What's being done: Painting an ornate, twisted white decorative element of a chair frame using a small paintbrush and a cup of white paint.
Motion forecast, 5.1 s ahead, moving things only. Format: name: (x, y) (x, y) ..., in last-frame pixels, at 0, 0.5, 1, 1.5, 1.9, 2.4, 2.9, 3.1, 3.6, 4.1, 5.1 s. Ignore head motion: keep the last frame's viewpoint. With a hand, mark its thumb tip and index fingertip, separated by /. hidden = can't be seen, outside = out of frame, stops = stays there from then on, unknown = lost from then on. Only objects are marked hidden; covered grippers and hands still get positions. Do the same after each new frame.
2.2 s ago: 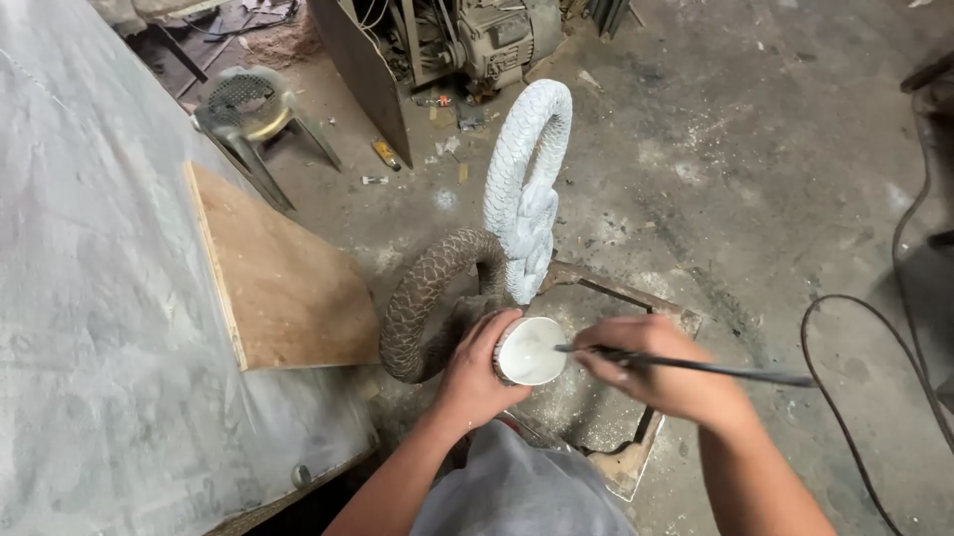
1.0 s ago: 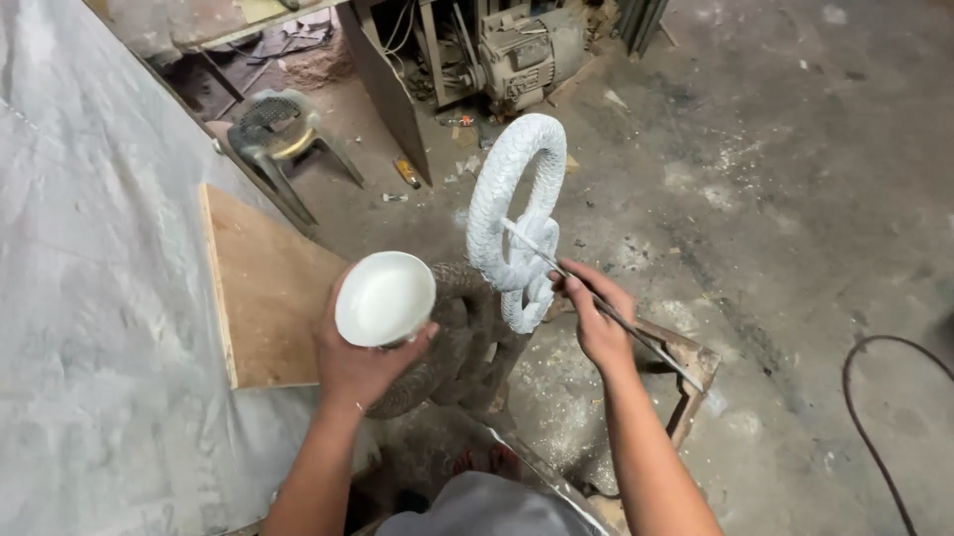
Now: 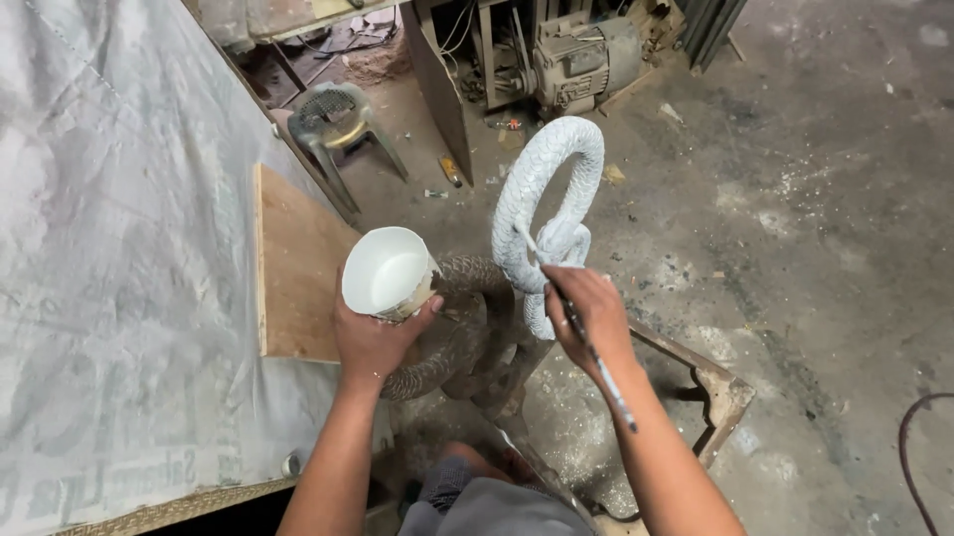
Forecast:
long thin paintbrush: (575, 325) (556, 315) (551, 309) (557, 307) (564, 293) (570, 289) (612, 278) (579, 310) (567, 313) (547, 325) (532, 321)
right hand: (546, 293)/(539, 277) (536, 278)/(526, 259) (536, 277)/(520, 257) (537, 272)/(525, 256) (538, 250)/(534, 235) (547, 244)/(540, 235) (581, 238)/(569, 226) (550, 274)/(541, 261) (542, 280)/(537, 266) (534, 293)/(523, 276) (523, 292)/(508, 271)

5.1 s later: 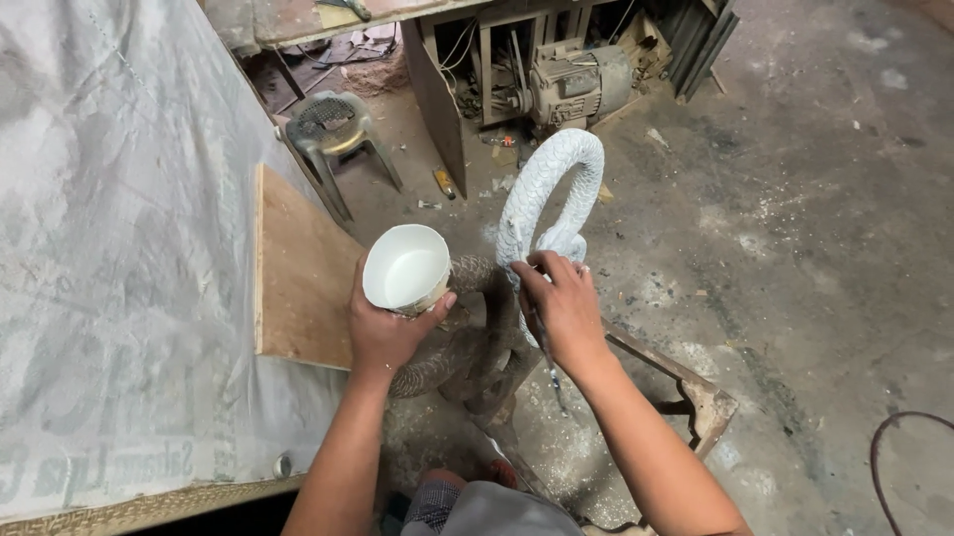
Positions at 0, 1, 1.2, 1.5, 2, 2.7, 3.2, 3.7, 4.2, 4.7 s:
paper cup of white paint: (407, 270) (409, 273) (425, 270) (434, 275) (432, 269) (419, 272) stops
long thin paintbrush: (537, 322) (602, 318) (701, 298) (567, 215) (626, 207) (662, 254) (636, 278) (631, 275) (639, 268) (636, 268)
left hand: (455, 297)/(388, 246) (457, 302)/(388, 245) (458, 306)/(397, 242) (457, 304)/(406, 239) (456, 302)/(400, 238) (453, 306)/(390, 246) stops
right hand: (528, 294)/(515, 273) (565, 285)/(550, 270) (591, 265)/(585, 257) (470, 254)/(473, 253) (532, 230)/(529, 235) (643, 241)/(632, 237) (605, 254)/(596, 249) (610, 247)/(600, 239) (614, 238)/(604, 228) (606, 237)/(596, 229)

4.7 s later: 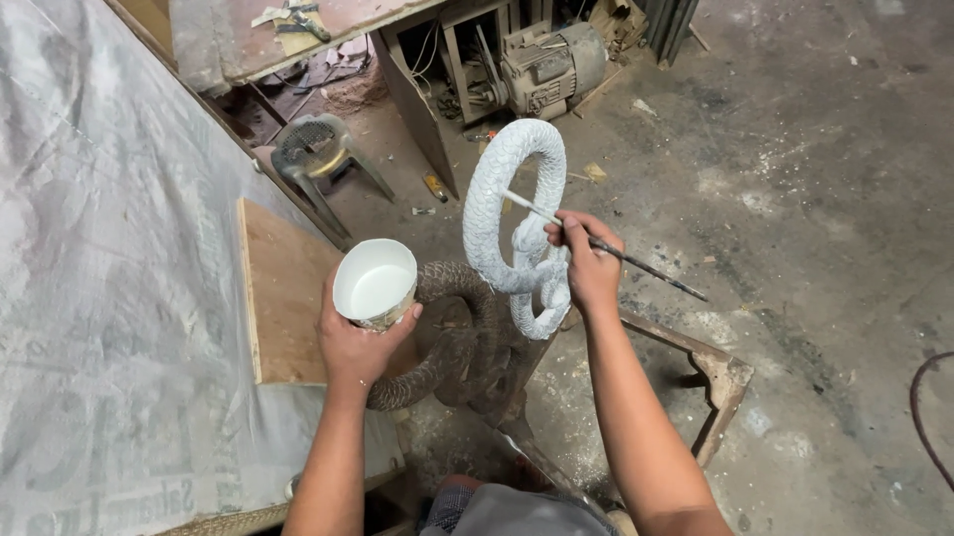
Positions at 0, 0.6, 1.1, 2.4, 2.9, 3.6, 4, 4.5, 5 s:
long thin paintbrush: (602, 246) (599, 235) (611, 238) (606, 234) (594, 259) (598, 262) (603, 264) (597, 276) (596, 274)
right hand: (567, 219)/(557, 213) (560, 209)/(550, 202) (580, 217)/(569, 209) (585, 215)/(575, 206) (572, 243)/(563, 235) (573, 246)/(564, 239) (573, 243)/(563, 235) (564, 254)/(553, 247) (564, 249)/(551, 243)

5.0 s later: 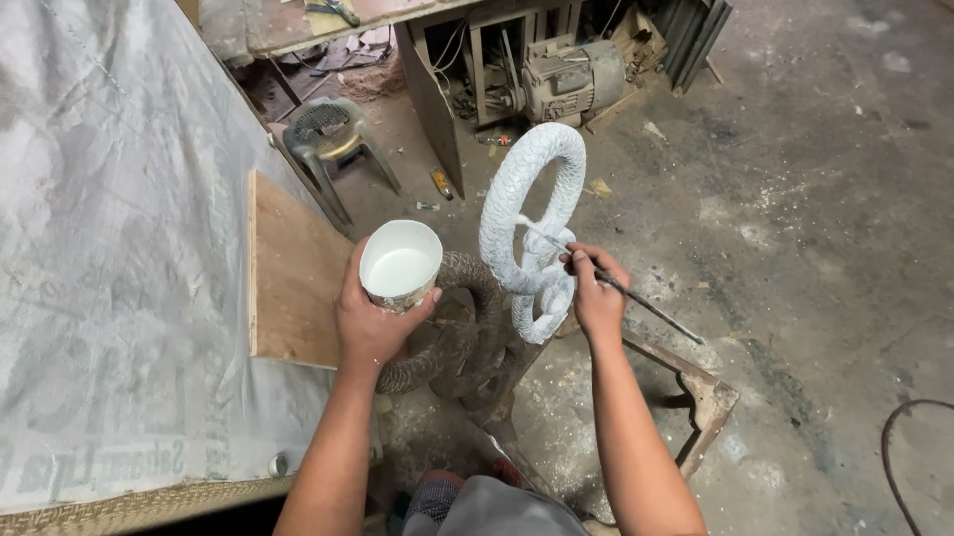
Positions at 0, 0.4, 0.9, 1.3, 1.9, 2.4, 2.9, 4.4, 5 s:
paper cup of white paint: (401, 264) (400, 266) (398, 265) (392, 266) (395, 262) (413, 264) (426, 277) (420, 275) (400, 291)
long thin paintbrush: (608, 280) (574, 306) (580, 312) (658, 404) (704, 485) (726, 449) (503, 280) (653, 271) (603, 248)
left hand: (437, 295)/(372, 238) (436, 295)/(372, 238) (438, 296)/(374, 237) (432, 297)/(369, 239) (428, 295)/(378, 241) (432, 301)/(388, 233) (434, 313)/(405, 245) (434, 309)/(396, 239) (433, 321)/(391, 253)
right hand: (580, 252)/(567, 245) (549, 272)/(538, 262) (548, 283)/(536, 276) (631, 383)/(622, 375) (691, 459)/(689, 448) (621, 370)/(628, 366) (423, 284)/(428, 279) (604, 273)/(605, 261) (588, 226)/(585, 209)

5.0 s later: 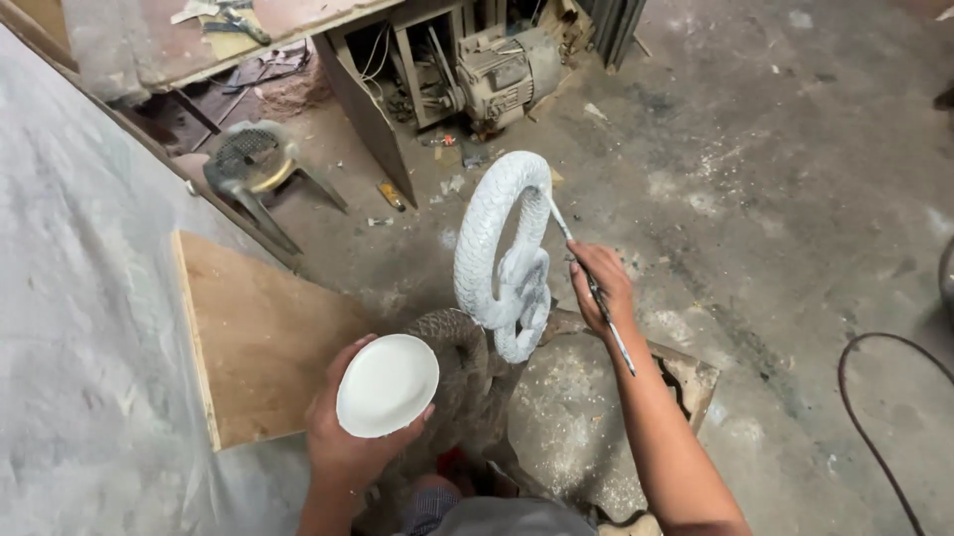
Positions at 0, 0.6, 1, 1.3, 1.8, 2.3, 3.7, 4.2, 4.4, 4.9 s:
long thin paintbrush: (592, 286) (576, 305) (562, 291) (577, 292) (576, 288) (564, 290) (571, 290) (576, 281) (565, 294) (556, 291)
right hand: (573, 264)/(567, 245) (554, 270)/(552, 252) (547, 270)/(542, 251) (563, 268)/(558, 248) (561, 262)/(557, 243) (551, 264)/(548, 242) (557, 270)/(553, 250) (561, 257)/(554, 241) (553, 275)/(548, 256) (547, 277)/(539, 256)

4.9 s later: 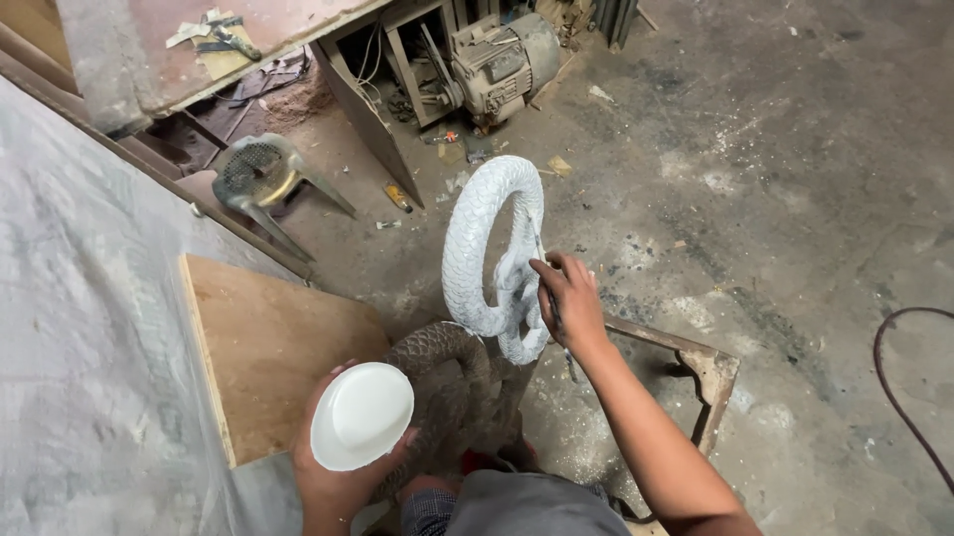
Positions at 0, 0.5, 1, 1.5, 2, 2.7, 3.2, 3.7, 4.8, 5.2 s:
paper cup of white paint: (362, 415) (363, 416) (372, 414) (381, 408) (384, 405) (391, 414) (387, 419) (381, 424) (356, 426) (354, 425)
long thin paintbrush: (552, 298) (587, 297) (624, 321) (624, 270) (608, 287) (501, 379) (592, 351) (676, 310) (587, 305) (582, 340)
left hand: (413, 433)/(341, 373) (414, 432)/(343, 373) (416, 434)/(353, 372) (415, 435)/(350, 373) (416, 436)/(350, 372) (409, 444)/(354, 377) (403, 449)/(351, 379) (415, 453)/(362, 375) (409, 447)/(339, 375) (408, 445)/(338, 373)
right hand: (542, 283)/(532, 262) (565, 271)/(557, 258) (589, 296)/(587, 283) (601, 243)/(593, 241) (578, 260)/(568, 263) (387, 413)/(405, 415) (527, 332)/(528, 357) (643, 289)/(627, 293) (546, 293)/(542, 296) (546, 299)/(538, 296)

